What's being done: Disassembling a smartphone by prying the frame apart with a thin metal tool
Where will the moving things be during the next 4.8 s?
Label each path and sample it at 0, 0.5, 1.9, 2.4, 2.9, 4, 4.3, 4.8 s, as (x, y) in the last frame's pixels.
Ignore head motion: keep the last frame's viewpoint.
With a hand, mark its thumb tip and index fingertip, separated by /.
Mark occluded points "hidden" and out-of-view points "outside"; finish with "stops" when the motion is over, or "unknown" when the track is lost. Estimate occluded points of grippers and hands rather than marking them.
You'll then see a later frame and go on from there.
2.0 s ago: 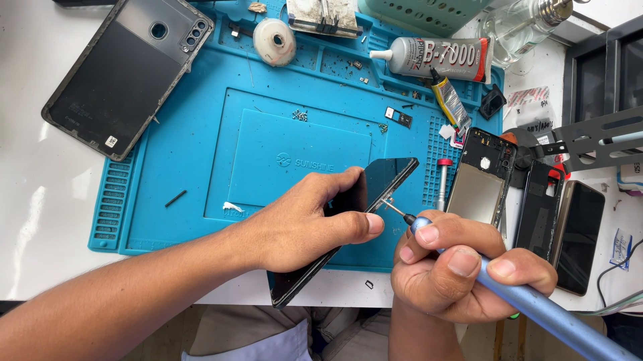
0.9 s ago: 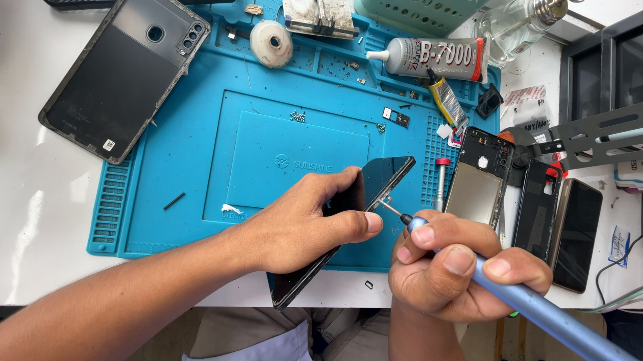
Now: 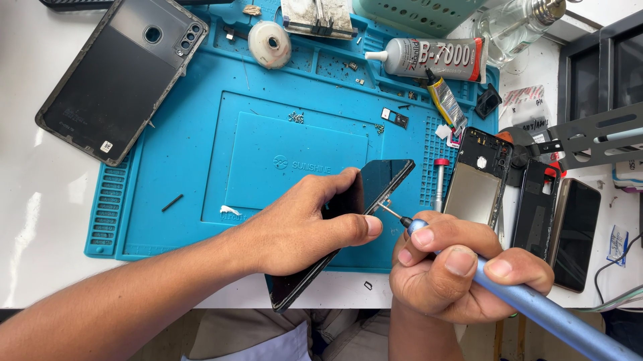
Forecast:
blue-handled thin metal tool: (508, 291) (509, 291) (514, 254) (512, 254) (520, 255) (525, 257) stops
left hand: (375, 222)/(354, 222) (376, 222)/(355, 223) (377, 236)/(362, 220) (379, 233)/(362, 219) (381, 232)/(363, 217) (383, 232)/(363, 217) stops
right hand: (465, 251)/(494, 267) (466, 252)/(493, 267) (524, 269)/(561, 238) (474, 256)/(500, 224) (469, 246)/(489, 218) (467, 246)/(484, 220) (466, 248)/(483, 223) (504, 255)/(514, 234)

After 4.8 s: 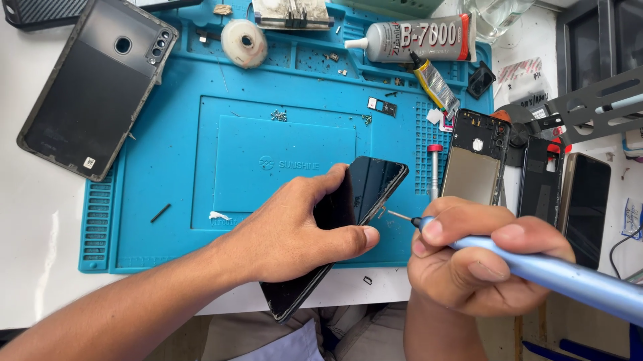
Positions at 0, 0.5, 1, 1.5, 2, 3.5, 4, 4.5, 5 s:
black smartphone with glossy screen: (335, 233) (322, 237) (322, 236) (333, 241) stops
blue-handled thin metal tool: (520, 263) (524, 239) (513, 224) (500, 252) (498, 247) (499, 246) (506, 253) (504, 249) (500, 250)
left hand: (372, 233)/(354, 218) (353, 201)/(349, 237) (354, 187)/(340, 236) (363, 200)/(354, 226) (364, 200)/(354, 225) (368, 203)/(369, 216) (364, 201)/(377, 206) (368, 203)/(369, 216) (369, 201)/(369, 217)
right hand: (493, 260)/(506, 233) (478, 245)/(543, 217) (458, 213)/(501, 206) (443, 232)/(481, 236) (441, 227)/(479, 233) (441, 222)/(475, 231) (457, 230)/(493, 240) (443, 225)/(476, 235) (442, 225)/(476, 235)

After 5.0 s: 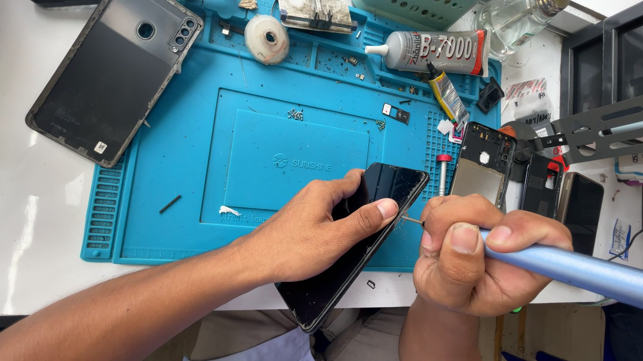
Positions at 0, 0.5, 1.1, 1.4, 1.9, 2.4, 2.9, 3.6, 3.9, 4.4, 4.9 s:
blue-handled thin metal tool: (525, 255) (528, 258) (526, 256) (529, 258) (530, 260) (530, 259) (530, 255) (530, 253) (527, 253) (545, 249) (563, 250)
right hand: (467, 228)/(501, 240) (467, 230)/(503, 242) (466, 230)/(499, 241) (466, 230)/(500, 241) (464, 231)/(499, 242) (466, 229)/(500, 240) (464, 227)/(497, 238) (466, 224)/(499, 235) (463, 224)/(497, 236) (463, 217)/(497, 229) (466, 213)/(498, 220)

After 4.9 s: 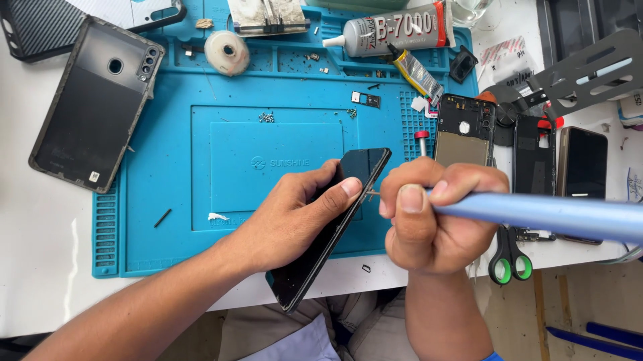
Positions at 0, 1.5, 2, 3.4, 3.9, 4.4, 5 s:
blue-handled thin metal tool: (505, 209) (488, 206) stops

